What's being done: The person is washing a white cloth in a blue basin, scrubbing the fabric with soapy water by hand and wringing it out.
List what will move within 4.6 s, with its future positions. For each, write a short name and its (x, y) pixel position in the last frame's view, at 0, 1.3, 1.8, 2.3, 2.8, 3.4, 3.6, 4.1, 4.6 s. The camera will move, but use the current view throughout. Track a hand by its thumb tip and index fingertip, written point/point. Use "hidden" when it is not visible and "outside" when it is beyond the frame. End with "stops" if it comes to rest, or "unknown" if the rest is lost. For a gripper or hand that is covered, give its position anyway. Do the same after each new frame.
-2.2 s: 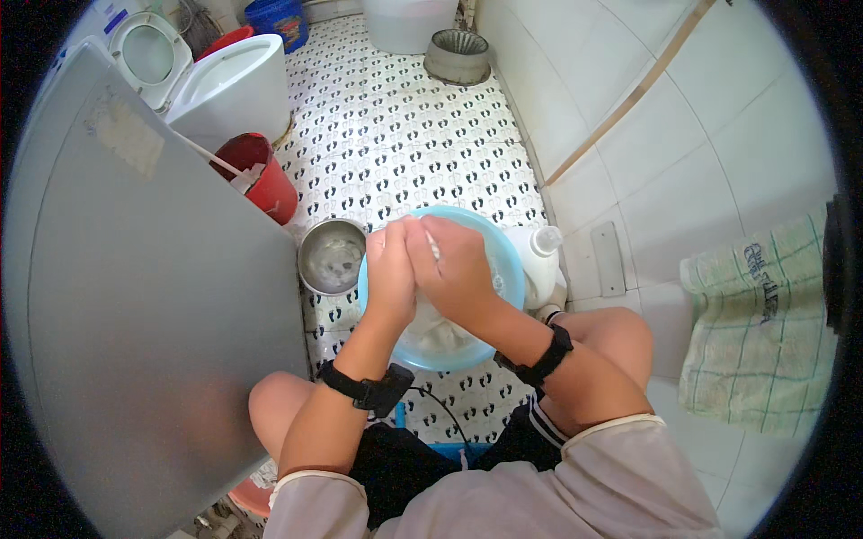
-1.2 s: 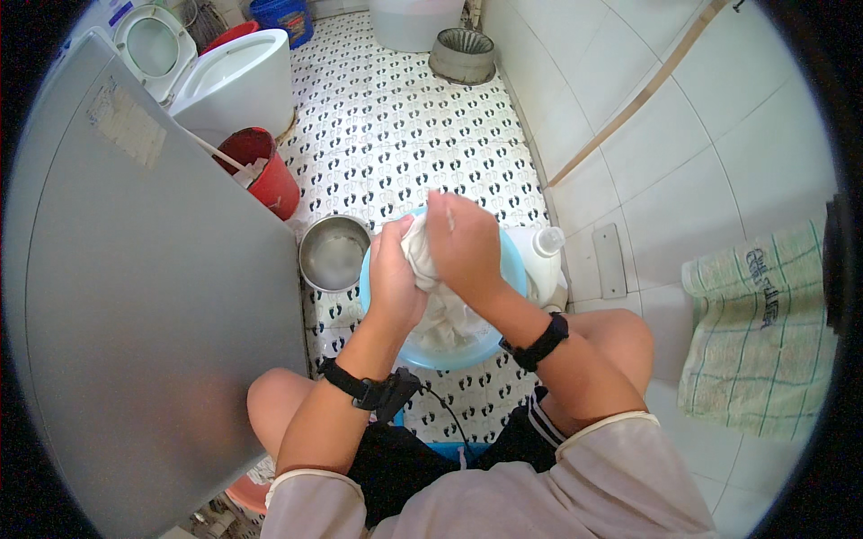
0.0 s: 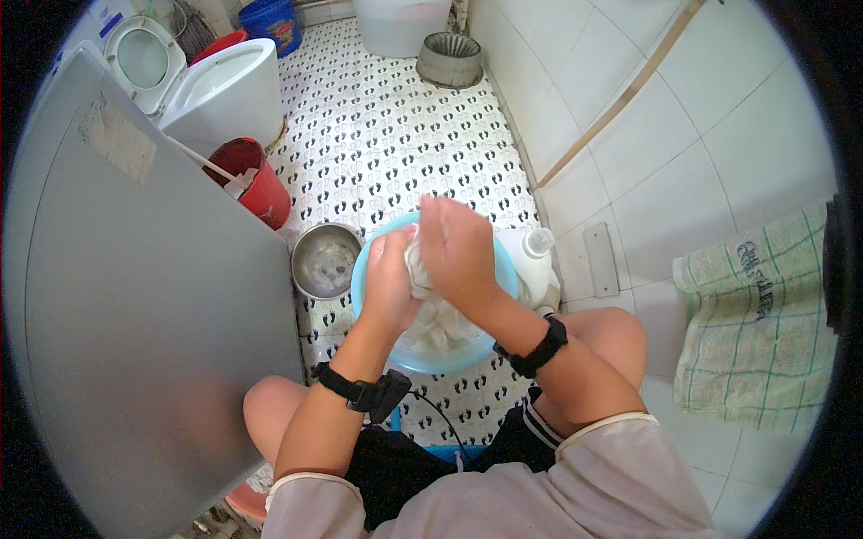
wet white cloth: (431, 310) (425, 317) (433, 301) (430, 325) (426, 311) (427, 302) (429, 302) (439, 249) (430, 265)
left hand: (403, 230)/(425, 225) (392, 218)/(422, 217) (405, 226)/(427, 232) (396, 229)/(415, 220) (389, 224)/(410, 223) (382, 218)/(418, 216) (388, 222)/(423, 220) (398, 209)/(396, 206) (368, 200)/(378, 201)
right hand: (417, 217)/(425, 232) (414, 240)/(424, 244) (434, 204)/(437, 229) (414, 227)/(419, 242) (406, 233)/(417, 242) (408, 225)/(422, 233) (413, 228)/(425, 235) (511, 142)/(513, 164) (480, 224)/(483, 217)

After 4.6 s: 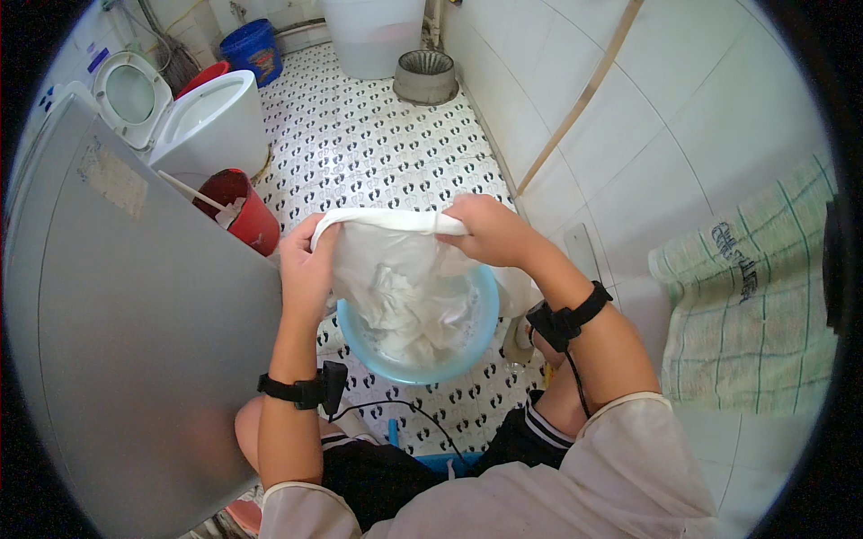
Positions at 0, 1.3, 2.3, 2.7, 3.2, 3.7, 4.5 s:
wet white cloth: (401, 280) (416, 305) (414, 327) (407, 305) (401, 296) (405, 289) (414, 315)
left hand: (337, 224)/(347, 224) (393, 254)/(389, 259) (384, 278)/(375, 285) (374, 275)/(371, 278) (335, 248)/(334, 247) (332, 222)/(345, 225) (363, 222)/(393, 225)
right hand: (447, 237)/(450, 230) (426, 250)/(439, 251) (411, 281)/(419, 282) (421, 255)/(430, 251) (408, 227)/(419, 235) (420, 206)/(435, 222) (390, 213)/(405, 233)

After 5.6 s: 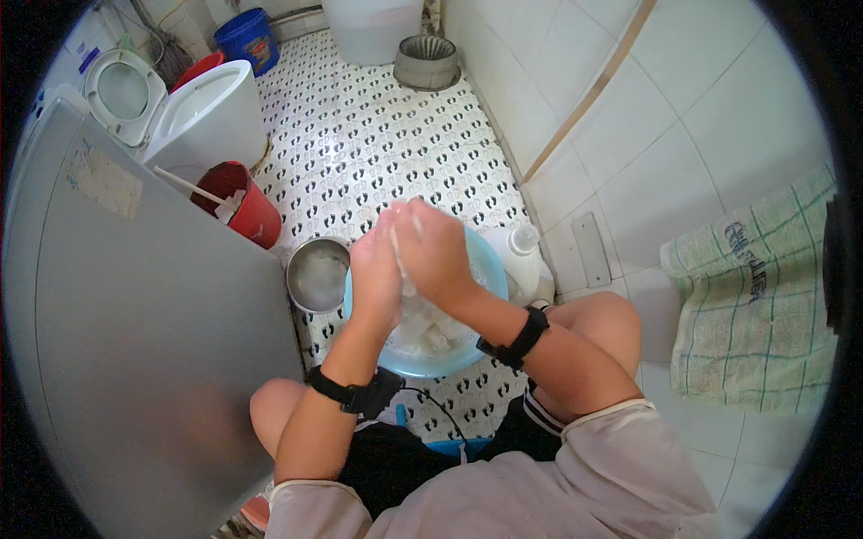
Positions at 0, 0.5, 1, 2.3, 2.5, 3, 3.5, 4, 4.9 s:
wet white cloth: (422, 313) (415, 328) (421, 320) (407, 328) (416, 316) (417, 318) (411, 328) (412, 314) (413, 307)
left hand: (376, 213)/(402, 226) (371, 218)/(397, 220) (383, 221)/(408, 227) (372, 236)/(394, 258) (389, 241)/(410, 265) stops
right hand: (391, 210)/(405, 229) (383, 222)/(399, 241) (394, 214)/(408, 237) (394, 239)/(410, 260) (407, 225)/(418, 255) (400, 228)/(410, 252) (399, 244)/(414, 265) (396, 236)/(406, 256) (404, 228)/(414, 247)

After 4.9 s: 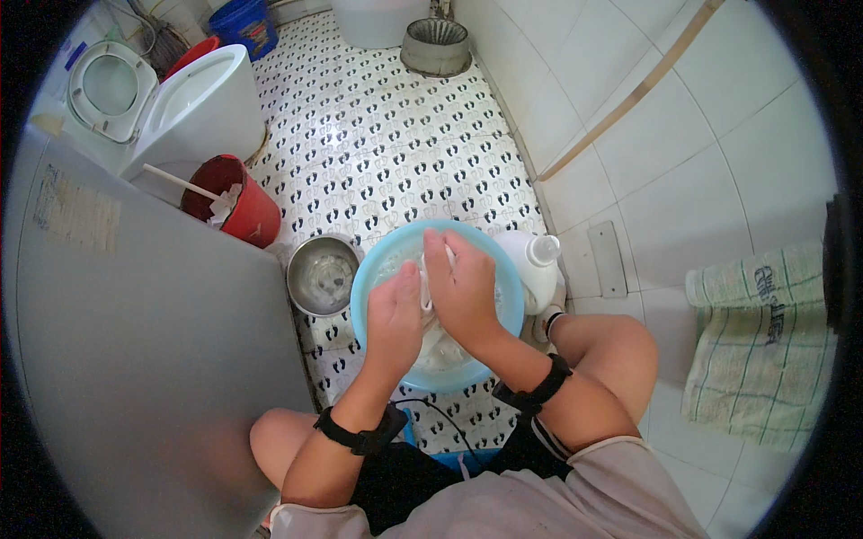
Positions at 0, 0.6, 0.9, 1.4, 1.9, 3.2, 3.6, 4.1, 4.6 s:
wet white cloth: (434, 334) (436, 335) (435, 334) (440, 346) (434, 356) (433, 348) (428, 351) (435, 334) (430, 355)
left hand: (408, 267)/(431, 286) (410, 265)/(432, 288) (410, 261)/(432, 282) (413, 261)/(439, 285) (408, 261)/(436, 288) (395, 259)/(423, 291) (392, 258)/(417, 283) (404, 260)/(427, 295) (392, 258)/(424, 268)
right hand: (425, 247)/(435, 266) (427, 245)/(437, 265) (424, 245)/(436, 261) (429, 256)/(440, 269) (416, 275)/(432, 292) (416, 255)/(428, 278) (410, 256)/(425, 274) (420, 249)/(432, 264) (402, 264)/(419, 278)

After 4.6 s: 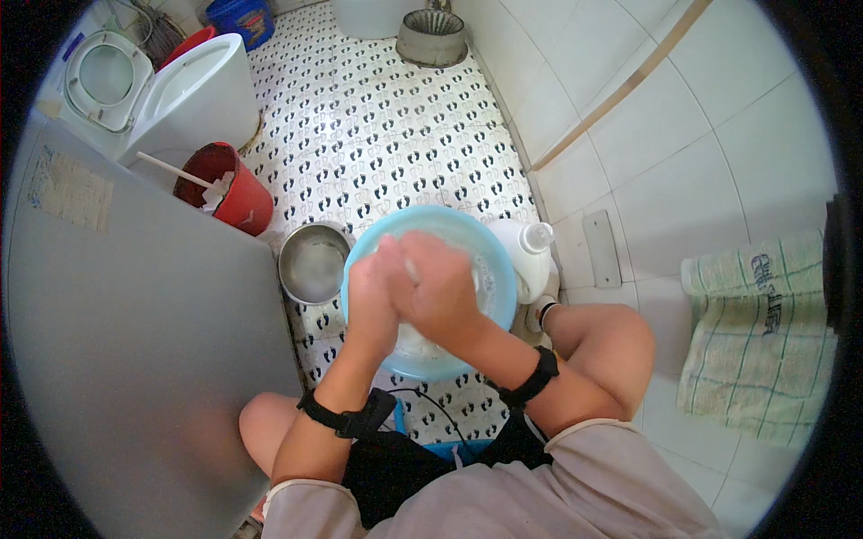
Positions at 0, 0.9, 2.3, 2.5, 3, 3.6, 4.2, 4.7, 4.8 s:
wet white cloth: (418, 340) (425, 340) (425, 287) (430, 300) (443, 287) (441, 262) (425, 277) (419, 294) (422, 299)
left hand: (381, 240)/(413, 251) (379, 242)/(405, 255) (378, 224)/(383, 227) (416, 240)/(417, 237) (391, 259)/(393, 239) (326, 238)/(328, 229) (349, 216)/(350, 217) (395, 251)/(367, 252) (402, 254)/(377, 256)
right hand: (389, 245)/(407, 260) (396, 254)/(415, 269) (451, 220)/(463, 232) (427, 237)/(435, 233) (459, 214)/(448, 206) (519, 169)/(509, 157) (460, 201)/(460, 215) (428, 253)/(439, 257) (426, 261)/(438, 264)

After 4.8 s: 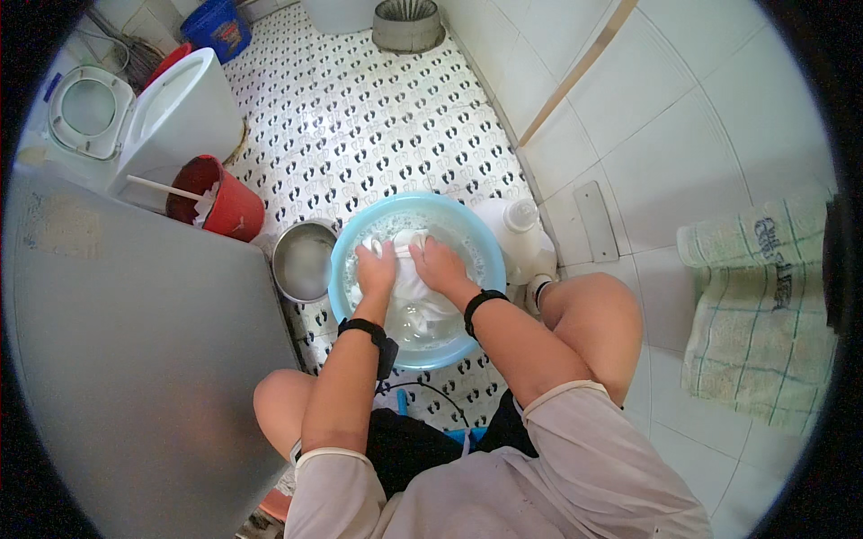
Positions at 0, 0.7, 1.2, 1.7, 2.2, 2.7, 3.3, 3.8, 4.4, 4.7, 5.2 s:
wet white cloth: (414, 287) (415, 296) (402, 270) (405, 266) (392, 260) (396, 269) (402, 292) (409, 281) (410, 287) (409, 285) (411, 312)
left hand: (389, 243)/(366, 248) (384, 251)/(375, 252) (337, 239)/(338, 234) (296, 218)/(303, 209) (258, 212)/(278, 202) (296, 213)/(322, 197) (339, 218)/(374, 216) (359, 215)/(388, 205) (363, 220)/(388, 218) stops
right hand: (413, 248)/(427, 250) (411, 250)/(422, 251) (424, 216)/(428, 209) (422, 201)/(428, 188) (426, 185)/(419, 172) (383, 200)/(388, 202) (382, 204)/(393, 229) (385, 189)/(402, 215) (387, 194)/(396, 219) (388, 185)/(398, 211) (368, 215)/(391, 237)

